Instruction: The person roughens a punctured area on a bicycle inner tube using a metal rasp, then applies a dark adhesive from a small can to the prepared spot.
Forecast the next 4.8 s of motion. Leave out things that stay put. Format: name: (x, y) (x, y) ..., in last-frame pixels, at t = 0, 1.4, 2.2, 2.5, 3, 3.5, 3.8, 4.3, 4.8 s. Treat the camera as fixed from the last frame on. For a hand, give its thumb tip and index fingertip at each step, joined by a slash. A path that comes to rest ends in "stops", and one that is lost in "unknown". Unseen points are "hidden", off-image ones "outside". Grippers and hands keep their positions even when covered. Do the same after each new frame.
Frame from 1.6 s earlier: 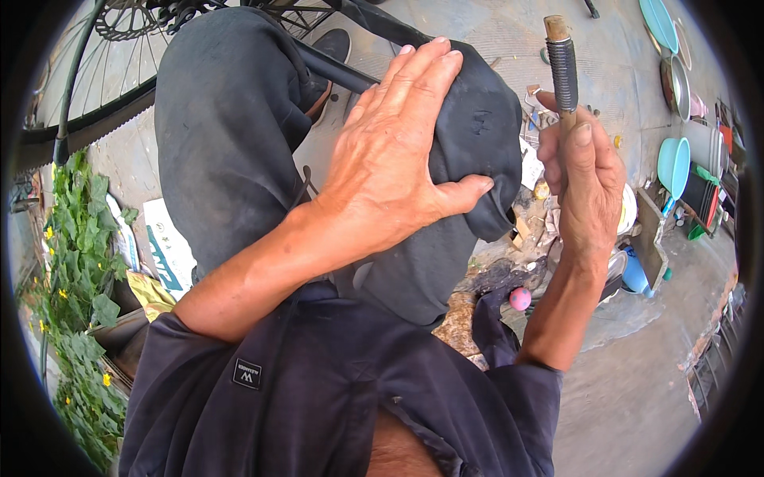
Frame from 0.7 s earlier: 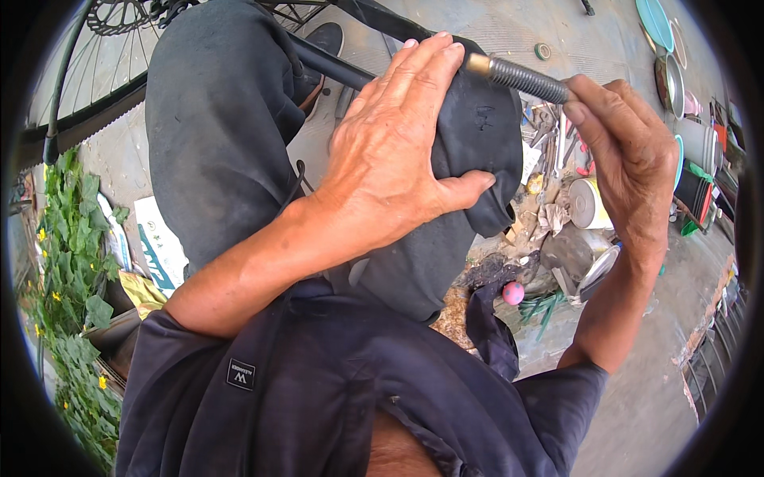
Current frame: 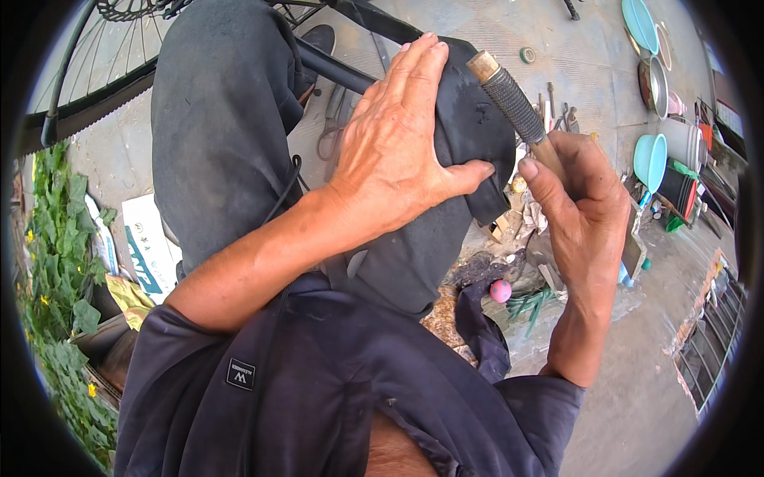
metal rasp with wooden handle: (521, 113) (502, 144) (547, 102) (546, 106) (510, 106) (600, 82) (528, 118) (531, 132) (514, 113)
right hand: (528, 159)/(540, 147) (516, 200)/(534, 159) (575, 137)/(575, 104) (576, 137)/(574, 108) (553, 131)/(547, 103) (603, 126)/(602, 106) (545, 166)/(536, 156) (543, 192)/(556, 176) (532, 171)/(540, 163)

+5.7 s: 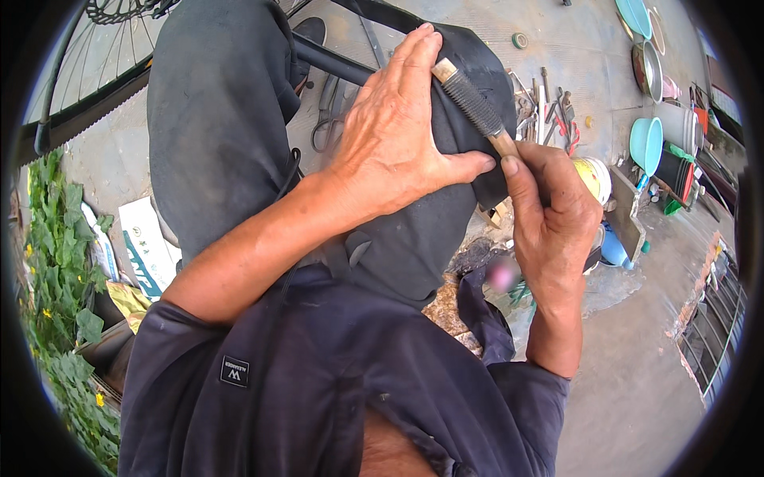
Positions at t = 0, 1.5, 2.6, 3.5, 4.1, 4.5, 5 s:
metal rasp with wooden handle: (480, 113) (466, 160) (418, 181) hidden hidden hidden hidden
black bicycle inner tube: (474, 91) (407, 92) (502, 121) stops
left hand: (475, 158)/(427, 32) (419, 155)/(371, 23) outside outside (271, 133)/(286, 82) (101, 108)/(108, 96) (211, 157)/(208, 159)
right hand: (507, 165)/(517, 156) (466, 169)/(468, 171) (437, 152)/(436, 153) (415, 188)/(418, 180) (424, 206)/(422, 195) (428, 209)/(425, 201) (434, 223)/(431, 216)

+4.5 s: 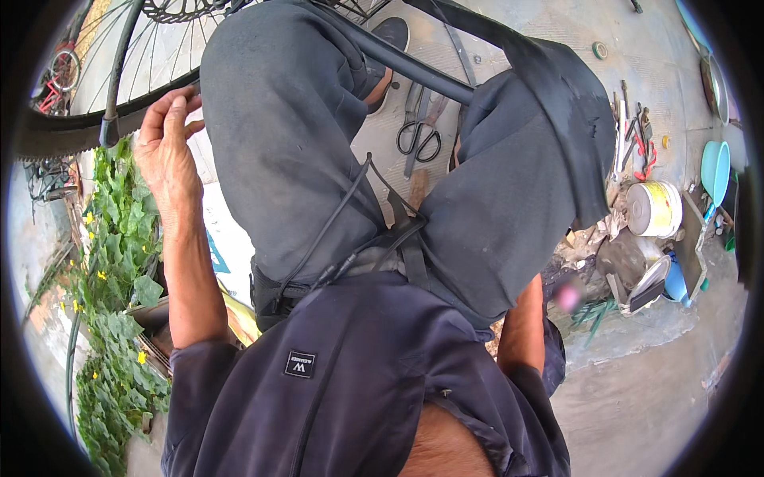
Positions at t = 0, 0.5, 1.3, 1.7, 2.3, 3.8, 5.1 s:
small green and white adhesive can: (524, 72) (524, 72) (524, 72) (524, 72) (524, 72) (670, 105) (495, 186)
round metal can lid: (524, 71) (524, 71) (524, 71) (524, 71) (524, 71) (694, 133) (502, 182)
left hand: (178, 100)/(185, 89) (294, 148)/(290, 149) (198, 158)/(207, 158) (183, 162)/(201, 151) (141, 89)/(171, 77) (543, 118)/outside (496, 232)/(506, 134)
right hand: (509, 222)/(506, 213) (513, 237)/(510, 229) (520, 230)/(515, 223) (514, 200)/(510, 193) (522, 118)/(542, 109) (665, 147)/(710, 97) (508, 253)/(553, 229)

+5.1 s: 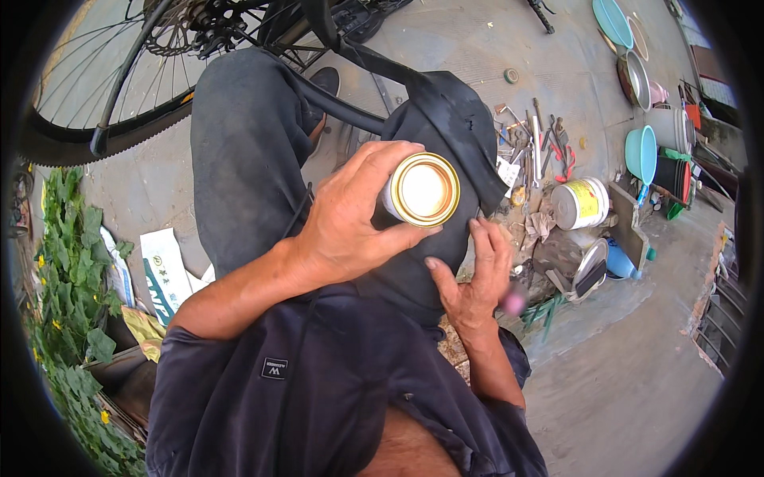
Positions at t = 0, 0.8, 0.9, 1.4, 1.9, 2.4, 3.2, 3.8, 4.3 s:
small green and white adhesive can: (418, 191) (393, 183) (393, 184) (406, 195) (426, 208) (430, 210) (433, 220) (398, 173) (372, 164)
round metal can lid: (424, 188) (397, 179) (397, 180) (410, 192) (436, 209) (441, 211) (442, 219) (401, 169) (372, 156)
left hand: (424, 226)/(420, 145) (406, 216)/(397, 138) (404, 215)/(398, 138) (408, 223)/(408, 149) (413, 226)/(432, 162) (417, 230)/(439, 166) (424, 229)/(442, 170) (411, 213)/(395, 121) (356, 210)/(343, 103)
right hand: (440, 252)/(475, 222) (537, 275)/(498, 252) (519, 279)/(504, 271) (485, 257)/(471, 285) (434, 248)/(479, 189) (439, 241)/(462, 181) (458, 235)/(450, 178) (408, 229)/(449, 141) (349, 192)/(392, 119)

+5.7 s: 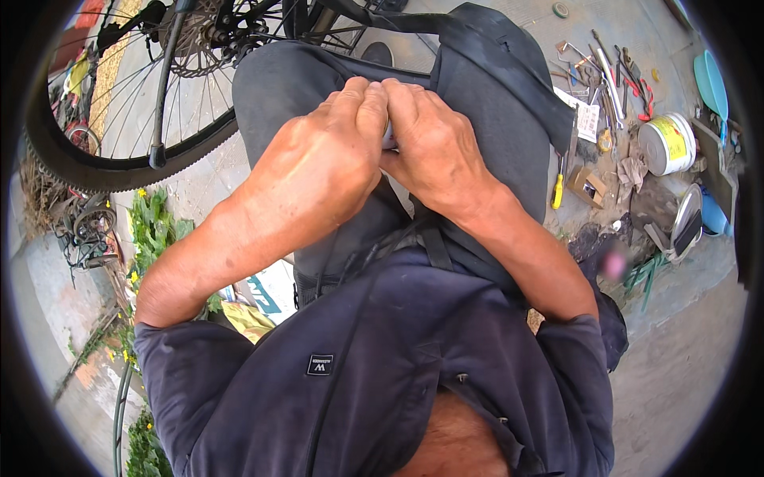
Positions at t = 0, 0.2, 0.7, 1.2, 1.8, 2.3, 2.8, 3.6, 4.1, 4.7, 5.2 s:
small green and white adhesive can: (389, 134) (386, 130) (385, 126) (386, 121) (438, 128) (639, 75) (627, 59) (633, 101) (618, 105) (605, 86) (612, 41)
round metal can lid: hidden (379, 129) (365, 122) (344, 107) (321, 43) outside outside (509, 23) (472, 49) (471, 35) (471, 35)
left hand: (350, 144)/(381, 84) (342, 138)/(374, 83) (332, 138)/(386, 89) (333, 141)/(347, 68) (322, 66)/(316, 8) outside outside (507, 35)/(513, 25) (464, 53)/(476, 46) (467, 6)/outside (547, 10)/outside
right hand: (382, 145)/(384, 86) (380, 147)/(381, 90) (380, 149)/(388, 86) (375, 149)/(391, 80) (387, 154)/(439, 57) (572, 72)/(649, 32) (586, 55)/(634, 34) (600, 93)/(643, 87) (587, 102)/(630, 91) (572, 87)/(614, 67) (560, 45)/(611, 11)

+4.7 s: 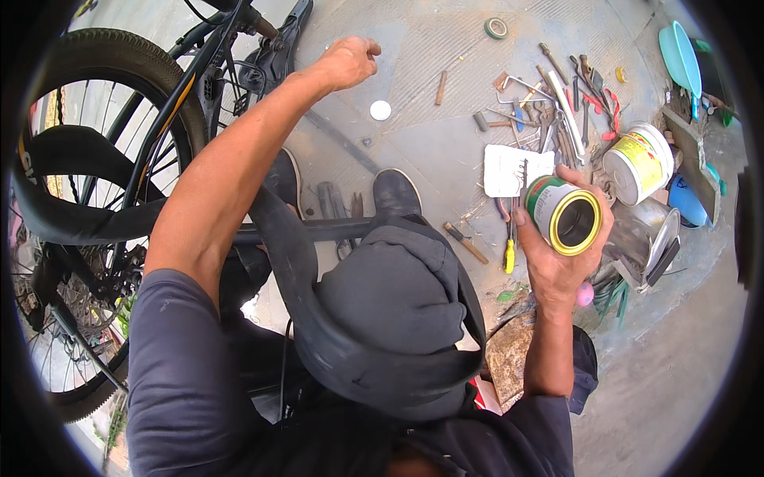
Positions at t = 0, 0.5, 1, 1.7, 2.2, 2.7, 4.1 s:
black bicycle inner tube: (370, 384) (370, 384) (370, 384) (405, 278) (403, 287) stops
small green and white adhesive can: (562, 215) (574, 311) (328, 445) (327, 412) (349, 418) (392, 423) (393, 414)
left hand: (366, 65)/(373, 49) (405, 401)/(457, 204) (373, 466)/(315, 420) (364, 419)/(324, 403) (376, 422)/(342, 410) (395, 422)/(392, 415) (385, 408)/(389, 407)
right hand: (513, 215)/(583, 179) (468, 307)/(608, 257) (336, 427)/(335, 468) (443, 370)/(453, 379) (456, 372)/(441, 383) (445, 370)/(422, 384) (445, 338)/(469, 324)

